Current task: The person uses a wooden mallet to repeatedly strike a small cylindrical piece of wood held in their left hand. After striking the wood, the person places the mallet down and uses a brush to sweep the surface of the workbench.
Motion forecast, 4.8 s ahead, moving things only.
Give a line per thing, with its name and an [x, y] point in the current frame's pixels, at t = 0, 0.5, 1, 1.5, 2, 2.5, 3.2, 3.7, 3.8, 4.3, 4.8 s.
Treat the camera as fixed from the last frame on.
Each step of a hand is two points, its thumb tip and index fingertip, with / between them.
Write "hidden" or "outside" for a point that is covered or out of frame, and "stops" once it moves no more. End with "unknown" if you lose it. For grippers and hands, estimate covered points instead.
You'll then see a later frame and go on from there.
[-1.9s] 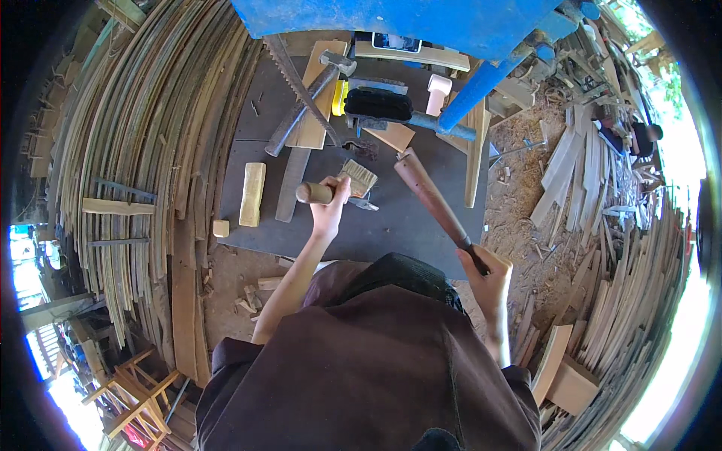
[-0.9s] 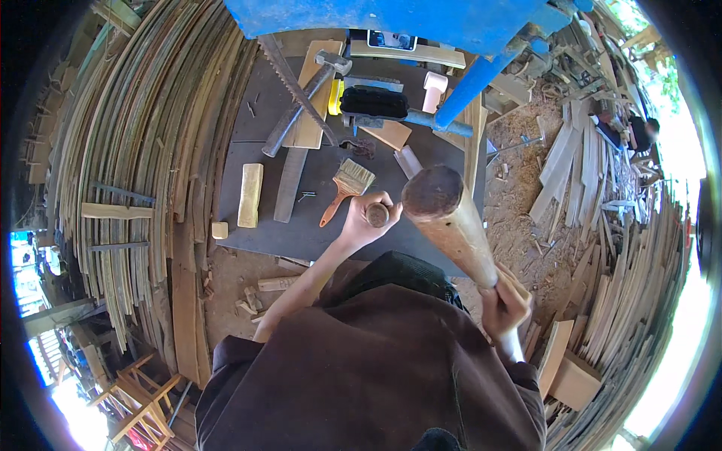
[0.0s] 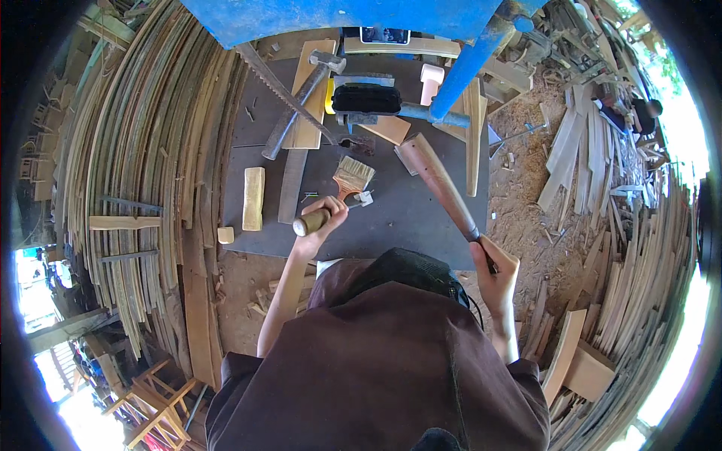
long wooden club mallet: [444, 196] [442, 201] [394, 211] [396, 202] [418, 207] [419, 213] [419, 203] [427, 204] [444, 185] [448, 193] [422, 209]
wooden-handled chisel: [323, 218] [341, 205] [359, 207] [375, 209] [385, 208] [382, 209] [393, 209] stops
left hand: [345, 214]/[337, 216] [369, 203]/[355, 203] [394, 207]/[389, 196] [398, 214]/[390, 206] [409, 213]/[402, 203] [404, 214]/[396, 207] [414, 212]/[410, 204] [416, 212]/[399, 214] [414, 215]/[398, 216] [413, 217]/[397, 216] [411, 226]/[413, 199]
right hand: [474, 246]/[478, 234] [471, 251]/[473, 239] [450, 243]/[454, 228] [461, 248]/[465, 231] [464, 249]/[469, 237] [470, 257]/[476, 243] [470, 248]/[475, 231] [479, 247]/[486, 230] [494, 242]/[502, 226] [485, 250]/[496, 236] [465, 251]/[471, 236]

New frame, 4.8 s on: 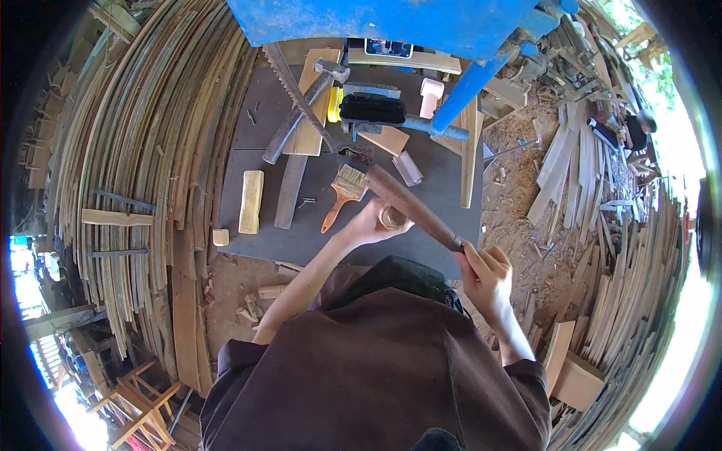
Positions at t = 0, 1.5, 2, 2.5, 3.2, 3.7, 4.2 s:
long wooden club mallet: [421, 215] [420, 210] [446, 211] [421, 211] [426, 194] [437, 189] [419, 210]
wooden-handled chisel: [393, 215] [388, 212] [390, 213] [379, 209] stops
left hand: [408, 232]/[410, 207] [404, 232]/[404, 206] [404, 230]/[403, 204] [397, 223]/[391, 206] [399, 218]/[385, 219] [397, 219]/[387, 215] [399, 224]/[394, 203]
right hand: [461, 256]/[467, 242] [462, 253]/[469, 241] [462, 254]/[469, 243] [466, 260]/[473, 245] [470, 239]/[477, 225] [476, 248]/[486, 235] [453, 256]/[459, 242]

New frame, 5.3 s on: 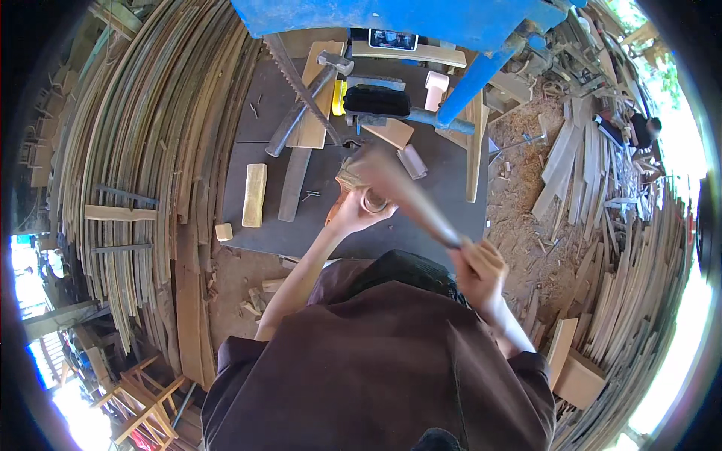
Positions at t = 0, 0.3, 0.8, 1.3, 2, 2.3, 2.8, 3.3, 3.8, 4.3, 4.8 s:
long wooden club mallet: [412, 204] [432, 191] [446, 191] [435, 196] [423, 206] [416, 211] [423, 207] stops
wooden-handled chisel: [375, 200] [362, 187] [309, 184] [315, 182] [337, 208] [375, 199] [413, 227] [451, 220] [420, 249] [405, 238] [404, 236]
small dark wood piece: hidden [373, 205] [373, 205] [373, 205] [378, 205] [379, 207] [381, 209] [351, 186] [356, 209] [347, 214] [341, 212]
left hand: [391, 213]/[387, 200] [386, 195]/[379, 193] [301, 159]/[303, 170] [310, 170]/[313, 172] [361, 201]/[353, 208] [393, 210]/[388, 201] [408, 234]/[412, 214] [349, 191]/[343, 164] [355, 220]/[348, 198] [356, 222]/[344, 204] [352, 217]/[339, 204]
right hand: [451, 249]/[457, 237] [464, 244]/[470, 231] [471, 244]/[476, 231] [462, 247]/[466, 233] [445, 233]/[446, 222] [439, 235]/[441, 231] [408, 234]/[415, 210] [483, 243]/[486, 220] [430, 273]/[428, 247] [404, 248]/[416, 247] [403, 244]/[417, 245]

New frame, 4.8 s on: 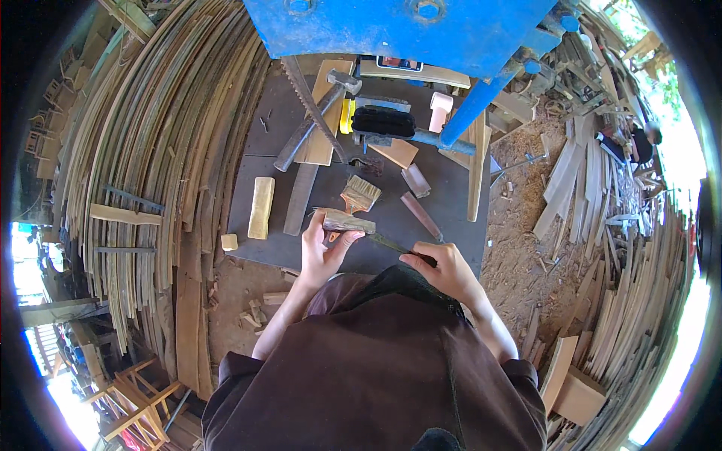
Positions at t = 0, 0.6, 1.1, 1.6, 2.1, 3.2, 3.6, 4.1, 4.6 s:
wooden-handled chisel: [406, 251] [404, 250] [407, 241] [402, 226] [432, 238] [431, 237] [430, 237] [438, 229] [433, 231]
small dark wood piece: [347, 222] [349, 220] [350, 219] [351, 208] [353, 221] [367, 230] [378, 238] [389, 232] [382, 232]
left hand: [357, 232]/[345, 219] [359, 228]/[347, 218] [351, 226]/[347, 206] [355, 213]/[343, 199] [348, 219]/[353, 210] [370, 235]/[366, 219] [377, 249]/[379, 229] [369, 240]/[369, 224] [362, 236]/[362, 220]
right hand: [405, 259]/[419, 261] [402, 256]/[415, 260] [405, 248]/[420, 251] [399, 235]/[415, 245] [419, 242]/[426, 253] [407, 243]/[413, 240] [402, 246]/[408, 242] [414, 240]/[417, 238] [409, 245]/[411, 235]

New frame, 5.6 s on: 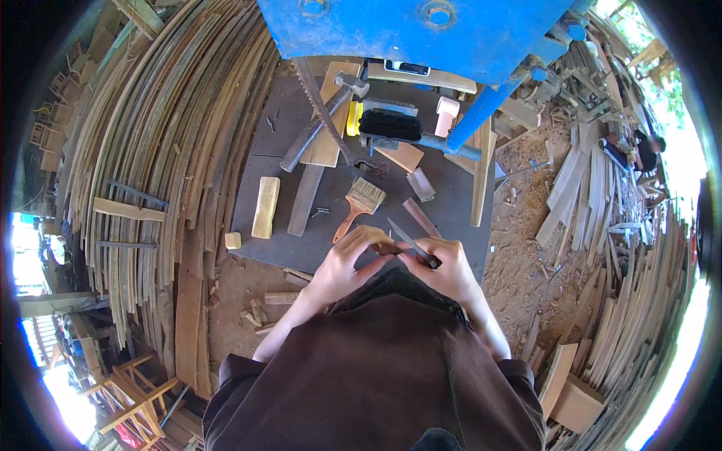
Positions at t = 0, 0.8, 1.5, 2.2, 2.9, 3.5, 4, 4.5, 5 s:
wooden-handled chisel: [425, 255] [451, 235] [469, 257] [434, 264] [432, 260] [430, 249] [439, 247] [435, 245] [428, 247]
small dark wood piece: [385, 247] [367, 237] [368, 244] [371, 244] [370, 245] [376, 241] [379, 242] [378, 237] [385, 240]
left hand: [388, 259]/[388, 241] [374, 242]/[371, 225] [369, 245]/[370, 241] [371, 245]/[371, 239] [368, 245]/[369, 241] [376, 241]/[377, 232] [384, 241]/[387, 232] [379, 235]/[380, 228] [384, 241]/[385, 233]
right hand: [403, 259]/[406, 247] [431, 228]/[428, 231] [463, 233]/[457, 237] [434, 276]/[425, 255] [440, 273]/[432, 262] [418, 255]/[421, 244] [427, 251]/[428, 237] [423, 248]/[423, 235] [417, 252]/[416, 239]

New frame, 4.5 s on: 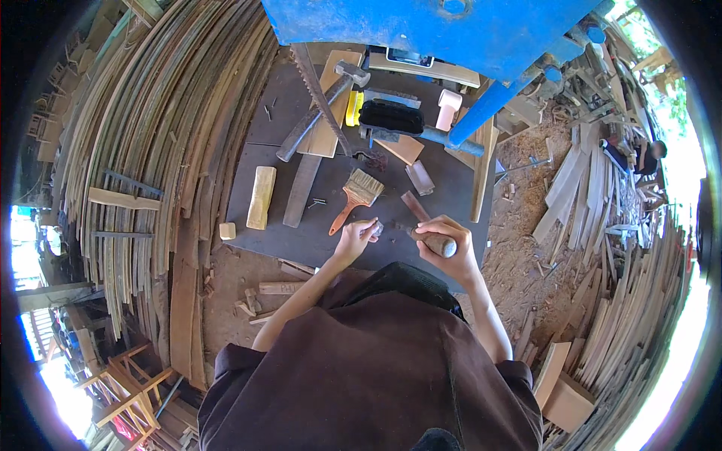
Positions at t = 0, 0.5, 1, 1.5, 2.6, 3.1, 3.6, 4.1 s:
wooden-handled chisel: [434, 241] [427, 243] [426, 243] [427, 237] [429, 220] [455, 227] [455, 235] [450, 234]
small dark wood piece: [376, 230] [383, 232] [383, 233] [382, 233] [385, 234] [341, 221] [311, 217] [305, 217]
left hand: [377, 227]/[378, 220] [382, 234]/[383, 226] [381, 235]/[382, 227] [381, 239]/[380, 231] [383, 242]/[385, 232] [332, 221]/[330, 210] [298, 219]/[302, 220] [295, 223]/[299, 229]
right hand: [422, 244]/[423, 231] [415, 248]/[415, 234] [414, 249]/[412, 234] [406, 237]/[412, 238] [408, 223]/[412, 224] [487, 220]/[476, 220] [485, 242]/[467, 237] [479, 242]/[451, 243]

